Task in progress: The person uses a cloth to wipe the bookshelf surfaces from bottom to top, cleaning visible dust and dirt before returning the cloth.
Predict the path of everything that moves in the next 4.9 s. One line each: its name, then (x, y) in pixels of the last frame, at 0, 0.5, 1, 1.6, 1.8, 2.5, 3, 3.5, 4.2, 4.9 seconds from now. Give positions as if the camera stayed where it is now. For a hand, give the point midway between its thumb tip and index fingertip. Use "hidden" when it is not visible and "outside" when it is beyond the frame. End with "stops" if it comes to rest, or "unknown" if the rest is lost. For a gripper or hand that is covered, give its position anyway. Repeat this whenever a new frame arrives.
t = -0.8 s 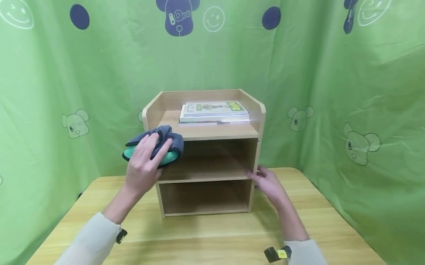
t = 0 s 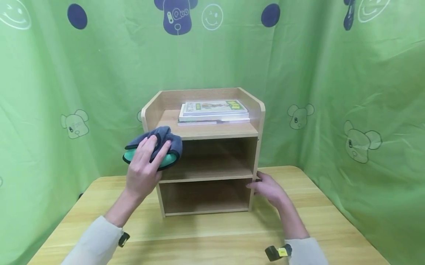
gray and green cloth: (153, 149) (156, 165) (162, 188) (187, 185) (207, 181) (228, 179) (176, 183) (172, 183) (228, 178) (180, 181)
left hand: (174, 149) (175, 166) (178, 189) (210, 184) (231, 180) (254, 182) (205, 185) (198, 185) (255, 181) (208, 184)

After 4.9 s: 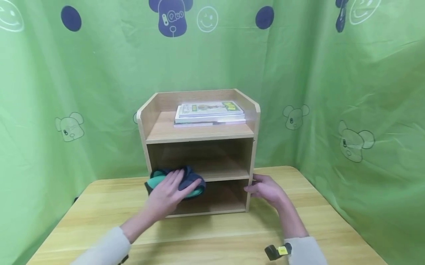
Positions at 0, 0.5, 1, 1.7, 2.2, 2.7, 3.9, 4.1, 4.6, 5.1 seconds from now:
gray and green cloth: (176, 183) (176, 195) (160, 222) (184, 216) (229, 213) (235, 211) (166, 217) (164, 217) (160, 220) (158, 220)
left hand: (204, 185) (198, 193) (180, 216) (204, 210) (247, 211) (255, 208) (191, 211) (188, 213) (183, 220) (180, 222)

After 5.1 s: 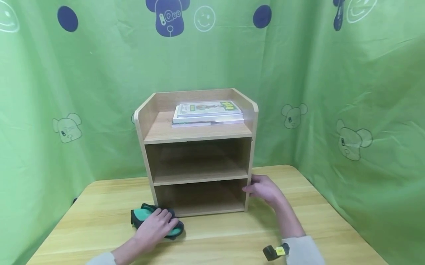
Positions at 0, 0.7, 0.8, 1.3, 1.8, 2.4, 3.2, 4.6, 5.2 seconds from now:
gray and green cloth: (157, 221) (174, 216) (185, 217) (223, 211) (206, 222) (207, 226) stops
left hand: (179, 222) (200, 213) (209, 211) (245, 209) (226, 219) (227, 224) (219, 190) (169, 170) (170, 174)

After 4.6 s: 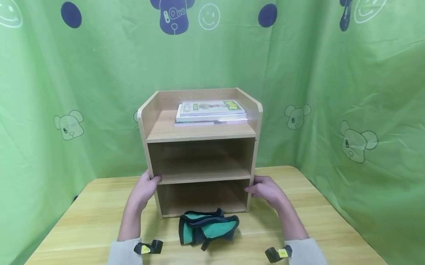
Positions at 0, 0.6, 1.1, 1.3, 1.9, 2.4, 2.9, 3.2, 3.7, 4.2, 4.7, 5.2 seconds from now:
gray and green cloth: (208, 227) (208, 227) (208, 227) (208, 227) (208, 227) (208, 227) (206, 228) (205, 228) (204, 210) (229, 116) (255, 97) (255, 107)
right hand: (256, 184) (255, 184) (256, 184) (256, 184) (259, 193) (217, 209) (209, 227) (210, 224) (213, 206) (242, 117) (266, 96) (266, 112)

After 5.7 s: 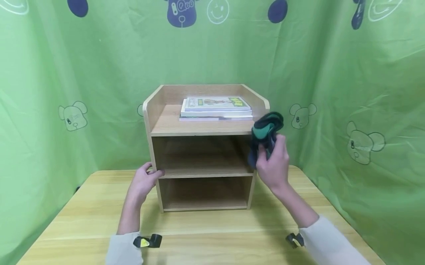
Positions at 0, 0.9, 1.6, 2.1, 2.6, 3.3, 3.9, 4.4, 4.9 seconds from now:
gray and green cloth: (265, 136) (255, 202) (254, 202) (254, 200) (264, 166) (263, 84) (251, 98) (251, 98) (255, 101)
right hand: (274, 142) (263, 193) (260, 204) (261, 200) (271, 162) (273, 84) (260, 94) (265, 100) (266, 105)

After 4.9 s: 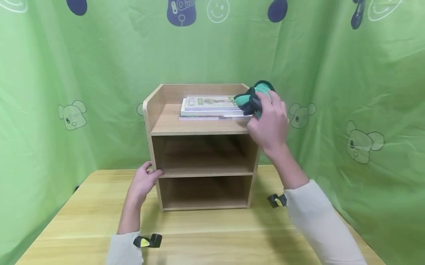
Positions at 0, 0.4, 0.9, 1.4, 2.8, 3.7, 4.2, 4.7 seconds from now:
gray and green cloth: (255, 100) (254, 101) (251, 102) (271, 124) (257, 194) (272, 123) (261, 180) hidden
right hand: (266, 105) (262, 96) (262, 104) (279, 115) (266, 176) (281, 107) (269, 164) unknown

